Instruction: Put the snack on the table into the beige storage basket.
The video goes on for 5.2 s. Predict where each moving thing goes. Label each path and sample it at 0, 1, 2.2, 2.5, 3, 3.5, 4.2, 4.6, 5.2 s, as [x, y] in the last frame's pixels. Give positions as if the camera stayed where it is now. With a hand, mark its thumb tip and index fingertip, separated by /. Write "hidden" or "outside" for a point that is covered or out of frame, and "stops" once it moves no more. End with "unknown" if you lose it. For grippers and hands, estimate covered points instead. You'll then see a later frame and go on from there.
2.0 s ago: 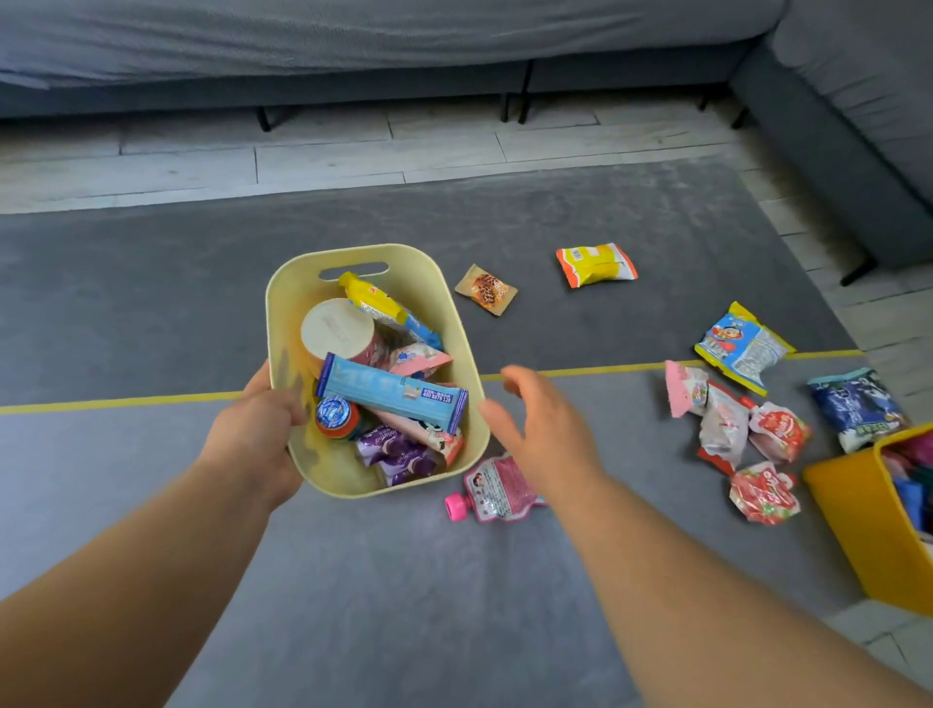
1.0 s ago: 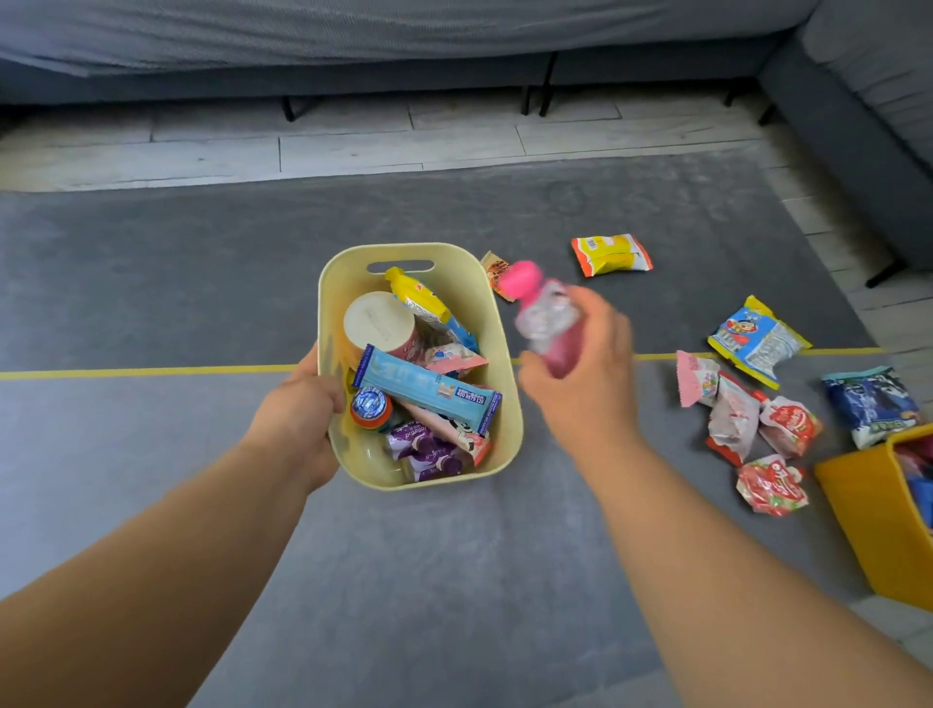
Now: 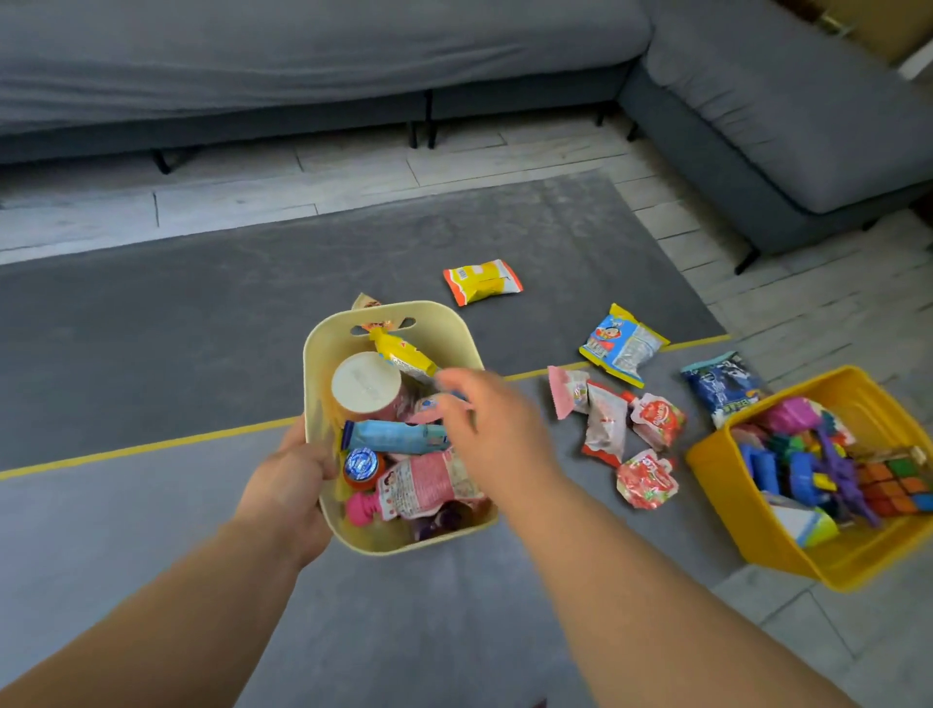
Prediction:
beige storage basket: [402, 426] [491, 396] [491, 401] [491, 403] [495, 398] [490, 396] [537, 396] [530, 394] [484, 377]
pink spouted pouch: [420, 486] [523, 437] [525, 433] [519, 433] [524, 433] [504, 446] [565, 434] [554, 433] [474, 427]
white snack packet with red edges: [605, 423] [614, 342] [453, 359] [449, 360] [454, 359] [453, 360] [502, 352] [491, 354] [443, 334]
pink snack packet: [569, 391] [569, 391] [569, 391] [557, 391] [564, 322] [502, 389] [569, 403] [560, 399] [526, 356]
red jelly pouch: [656, 419] [656, 419] [656, 419] [656, 419] [656, 419] [656, 419] [627, 402] [613, 392] [447, 412]
left hand: [341, 481]/[360, 412] [444, 437]/[450, 369] [456, 408]/[452, 361] [443, 418]/[442, 375] [443, 414]/[445, 376] [441, 422]/[444, 373] [485, 422]/[491, 358] [475, 422]/[476, 364] [431, 398]/[437, 350]
right hand: [446, 395]/[436, 376] [609, 357]/[630, 323] [504, 281]/[508, 253] [566, 391]/[559, 353] [575, 339]/[581, 300] [489, 403]/[515, 361] [641, 405]/[644, 376] [627, 387]/[635, 376] [470, 425]/[444, 373]

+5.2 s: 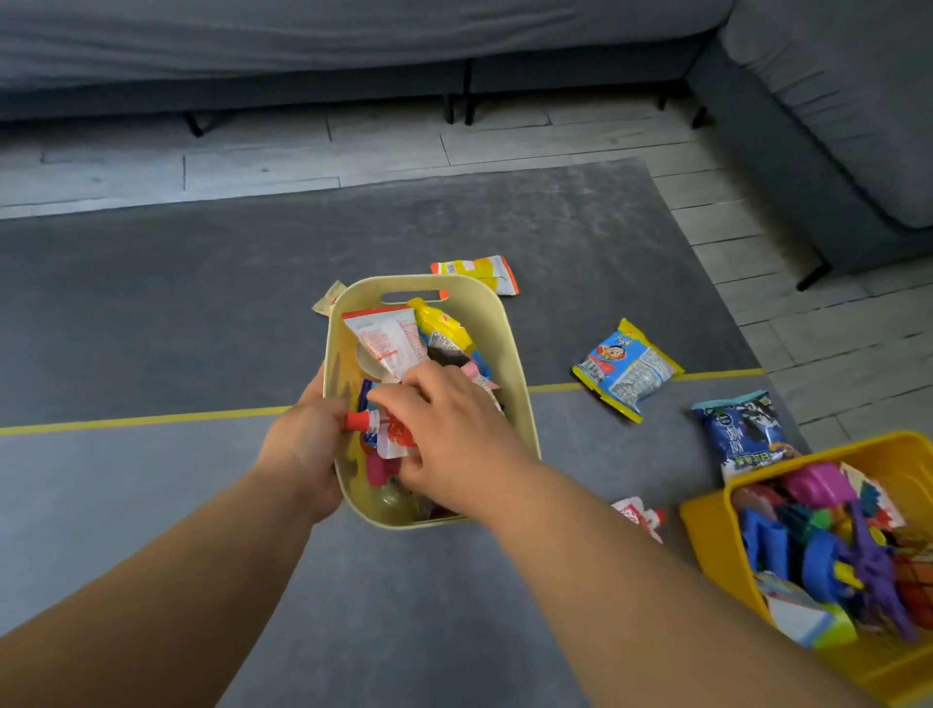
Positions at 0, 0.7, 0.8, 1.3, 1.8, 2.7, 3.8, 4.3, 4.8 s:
beige storage basket: [429, 399] [250, 398] [236, 395] [209, 378] [267, 357] [358, 345] [417, 375] [430, 406] [493, 375]
pink spouted pouch: [382, 467] [267, 473] [248, 472] [224, 449] [287, 423] [373, 408] [415, 444] [423, 471] [486, 437]
white snack packet with red edges: [388, 343] [192, 346] [174, 342] [141, 332] [212, 310] [313, 284] [362, 300] [375, 329] [438, 299]
pink snack packet: [480, 380] [307, 409] [289, 405] [257, 388] [315, 375] [406, 361] [467, 411] [482, 446] [539, 404]
red jelly pouch: [388, 431] [226, 433] [205, 429] [174, 411] [242, 385] [335, 365] [391, 396] [401, 426] [466, 393]
small brown snack packet: [329, 299] [329, 299] [329, 299] [335, 297] [247, 262] [363, 318] [414, 346] [432, 396] [503, 365]
yellow snack packet with orange edges: [477, 273] [477, 273] [477, 273] [477, 273] [477, 273] [444, 280] [412, 296] [420, 335] [498, 312]
left hand: [360, 417]/[378, 361] [165, 443]/[178, 388] [146, 418]/[159, 379] [121, 417]/[133, 368] [199, 385]/[208, 345] [289, 372]/[310, 325] [349, 399]/[378, 334] [364, 425]/[397, 361] [422, 394]/[451, 336]
right hand: [398, 455]/[377, 391] [293, 254]/[305, 237] [331, 246]/[343, 229] [331, 325]/[326, 313] [273, 281]/[232, 233] [441, 251]/[437, 220] [433, 310]/[415, 260] [456, 347]/[420, 287] [583, 372]/[617, 340]

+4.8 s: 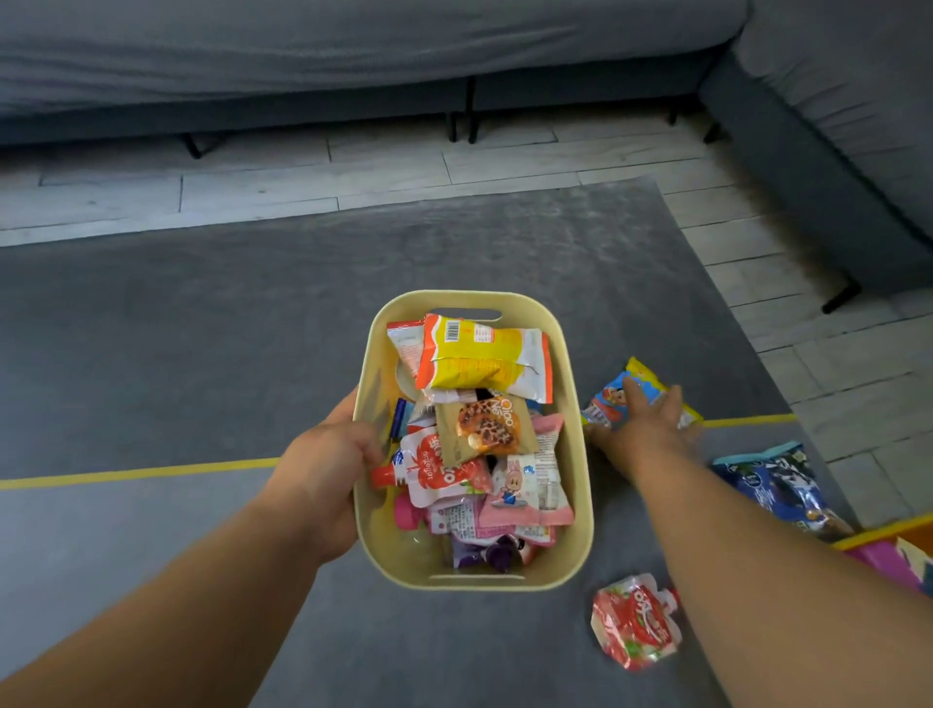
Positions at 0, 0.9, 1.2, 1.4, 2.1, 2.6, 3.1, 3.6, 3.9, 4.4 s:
beige storage basket: [472, 441] [498, 452] [512, 459] [510, 457] [529, 482] [524, 510] [491, 502] [496, 502] [547, 456] [615, 427]
pink spouted pouch: [462, 520] [489, 531] hidden hidden hidden hidden hidden hidden hidden hidden
white snack packet with red edges: [408, 350] [443, 367] [446, 371] [451, 377] [498, 399] [489, 423] [457, 420] [455, 419] [493, 388] [561, 361]
pink snack packet: [526, 479] [536, 529] [578, 503] [576, 505] [588, 541] [586, 571] [601, 519] [615, 468] [624, 437] [681, 408]
red jelly pouch: [437, 467] [471, 480] hidden hidden hidden hidden hidden hidden hidden hidden
small brown snack packet: [485, 428] [509, 443] [557, 449] [555, 449] [583, 486] [578, 511] [551, 492] [523, 472] [568, 428] [628, 400]
yellow snack packet with orange edges: [484, 358] [484, 363] [518, 372] [518, 367] [553, 385] [549, 405] [518, 396] [517, 397] [539, 356] [595, 338]
blue and yellow snack bag: [636, 399] [579, 356] [475, 474] [470, 481] [502, 519] [494, 545] [461, 544] [468, 567] [533, 520] [606, 480]
red jelly pouch: [634, 620] [634, 620] [634, 620] [634, 620] [618, 609] [658, 569] [540, 582] [550, 598] [630, 525] [694, 484]
dark blue snack bag: [780, 488] [780, 488] [780, 488] [780, 488] [780, 488] [780, 488] [780, 488] [780, 488] [780, 488] [757, 509]
left hand: [386, 465]/[424, 393] [423, 482]/[456, 399] [431, 438]/[467, 404] [421, 454]/[453, 389] [443, 514]/[485, 432] [433, 535]/[476, 456] [402, 531]/[440, 444] [412, 542]/[448, 445] [479, 519]/[491, 413] [548, 479]/[557, 391]
right hand: [585, 421]/[625, 383] [551, 428]/[536, 351] [445, 563]/[439, 487] [430, 545]/[430, 479] [588, 610]/[634, 560] [657, 585]/[663, 532] [558, 575]/[536, 459] [568, 561]/[552, 473] [737, 442]/[778, 383] [713, 491]/[760, 428]

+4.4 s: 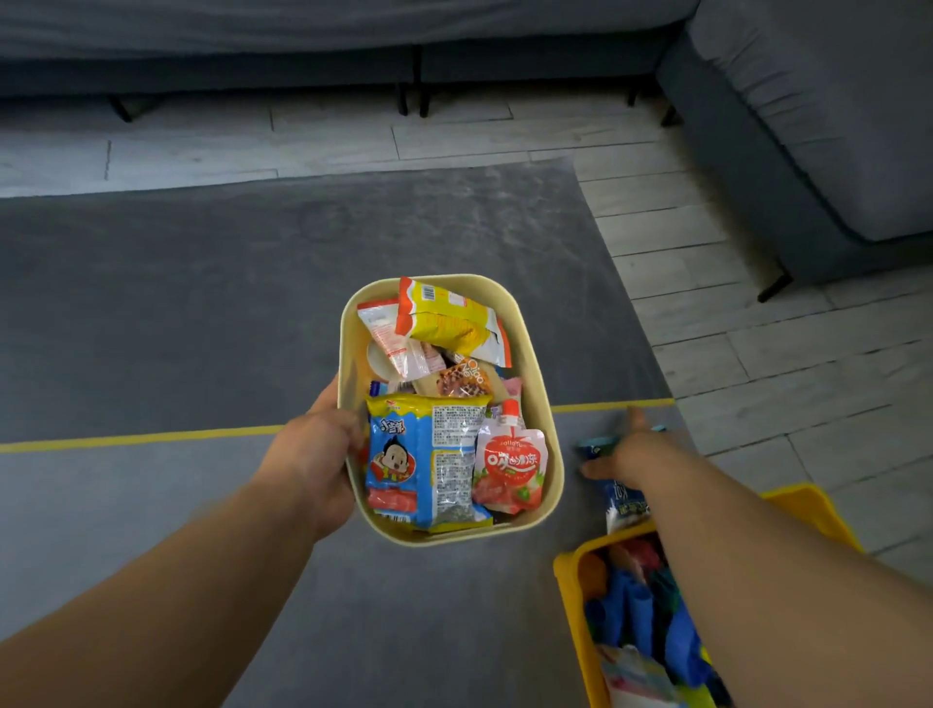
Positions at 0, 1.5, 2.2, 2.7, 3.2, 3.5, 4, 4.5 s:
beige storage basket: [448, 409] [318, 400] [324, 402] [512, 373] [668, 408] [654, 423] [636, 423] [659, 436]
white snack packet with red edges: [397, 343] [230, 338] [202, 416] [412, 431] [589, 474] [577, 491] [563, 492] [581, 497]
yellow snack packet with orange edges: [453, 321] [271, 313] [235, 357] [416, 355] [583, 406] [570, 428] [554, 433] [571, 435]
blue and yellow snack bag: [426, 460] [350, 476] [388, 461] [609, 393] [738, 412] [719, 428] [706, 427] [728, 437]
red jelly pouch: [509, 464] hidden [414, 386] [584, 308] [723, 346] [706, 365] [687, 365] [687, 366]
dark blue snack bag: [622, 489] [259, 372] [289, 401] [509, 380] [682, 422] [662, 439] [641, 438] [663, 446]
left hand: [369, 458]/[398, 372] [294, 444]/[270, 369] [207, 325]/[218, 312] [373, 363]/[397, 324] [554, 416]/[553, 374] [544, 428]/[537, 395] [522, 425]/[509, 397] [569, 496]/[492, 481]
right hand: [577, 471]/[633, 412] [331, 362]/[338, 286] [464, 421]/[473, 408] [648, 333]/[635, 322] [770, 349]/[743, 341] [748, 365]/[728, 359] [740, 365]/[715, 360] [787, 437]/[800, 406]

